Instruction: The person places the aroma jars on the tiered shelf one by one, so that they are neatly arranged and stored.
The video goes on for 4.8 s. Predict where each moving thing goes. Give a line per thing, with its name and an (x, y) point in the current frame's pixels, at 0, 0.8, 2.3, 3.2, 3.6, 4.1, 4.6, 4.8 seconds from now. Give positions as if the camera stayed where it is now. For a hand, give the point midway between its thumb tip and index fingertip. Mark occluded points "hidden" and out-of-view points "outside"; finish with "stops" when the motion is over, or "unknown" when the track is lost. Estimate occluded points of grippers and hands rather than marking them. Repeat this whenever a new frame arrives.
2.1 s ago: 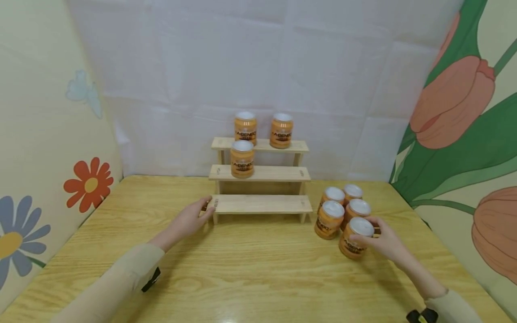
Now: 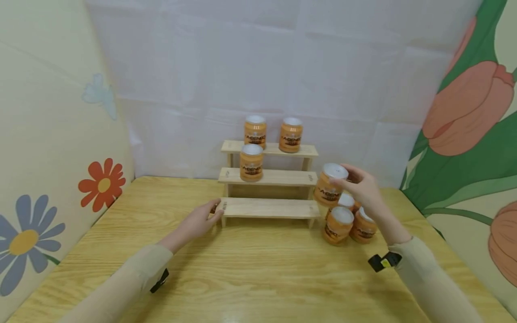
orange aroma jar with white lid: (330, 184) (301, 170) (291, 164) stops
right hand: (315, 171) (286, 156) (275, 152) (281, 157) (300, 170) (316, 189) (320, 205) (320, 207)

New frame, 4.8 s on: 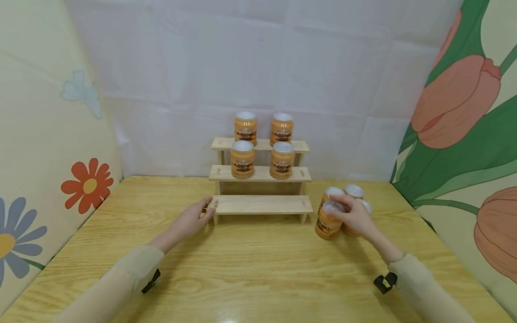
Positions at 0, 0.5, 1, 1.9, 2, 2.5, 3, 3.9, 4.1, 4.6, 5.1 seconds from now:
orange aroma jar with white lid: (282, 161) (282, 161) (282, 161) (282, 161) (282, 161) (282, 161) (282, 161) (275, 161) (272, 161) (263, 161) (259, 160)
orange aroma jar with white lid: (330, 220) (326, 223) (327, 225) (324, 216) (322, 213) (313, 194) (309, 171) (297, 163) (294, 162) (285, 162) (281, 163)
right hand: (312, 202) (311, 205) (310, 211) (308, 203) (308, 200) (299, 179) (295, 157) (284, 149) (280, 149) (269, 150) (265, 151)

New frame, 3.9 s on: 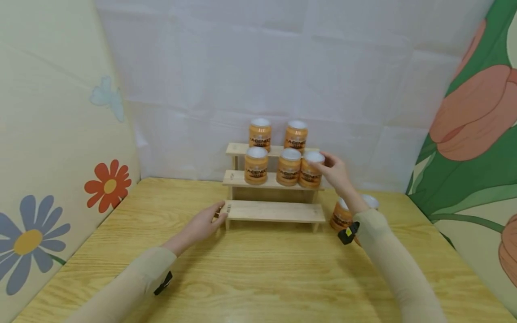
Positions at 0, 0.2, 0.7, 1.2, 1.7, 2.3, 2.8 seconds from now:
orange aroma jar with white lid: (288, 168) (286, 168) (276, 167) stops
orange aroma jar with white lid: (311, 170) (308, 170) (299, 169) (295, 169) (303, 169) stops
right hand: (297, 156) (293, 156) (282, 156) (279, 157) (288, 156) (291, 146) (262, 141)

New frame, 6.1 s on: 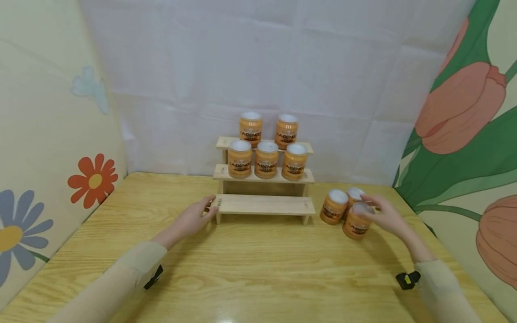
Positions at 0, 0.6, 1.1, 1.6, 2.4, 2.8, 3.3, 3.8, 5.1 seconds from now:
orange aroma jar with white lid: (357, 221) (358, 221) (352, 224) (345, 225) (337, 226) (335, 225) (318, 204) (292, 193) (245, 192)
right hand: (340, 203) (338, 208) (333, 210) (326, 212) (321, 214) (319, 210) (302, 191) (279, 180) (230, 179)

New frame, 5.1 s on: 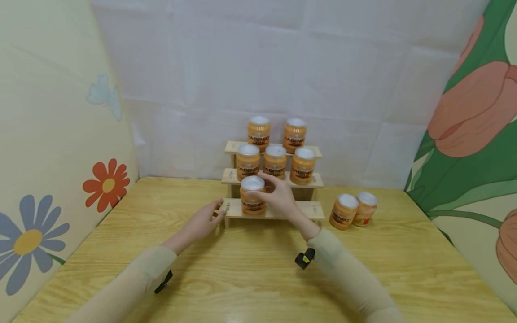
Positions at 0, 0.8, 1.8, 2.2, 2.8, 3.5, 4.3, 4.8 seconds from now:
right hand: (238, 182) (232, 184) (239, 186) (260, 188) (302, 188) (327, 197) (330, 201) (329, 202)

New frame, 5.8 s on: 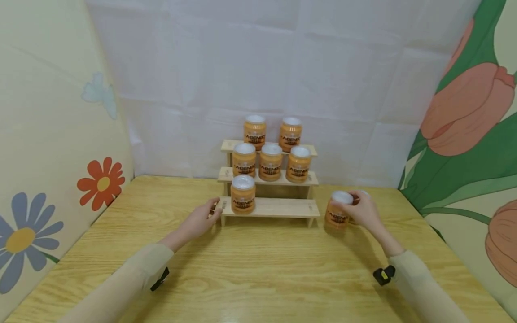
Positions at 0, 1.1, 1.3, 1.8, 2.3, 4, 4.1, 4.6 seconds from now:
orange aroma jar with white lid: (338, 210) (287, 194) (281, 195) (275, 197) stops
right hand: (319, 198) (269, 183) (263, 183) (256, 184) (256, 184) (325, 183) (331, 183) (341, 195)

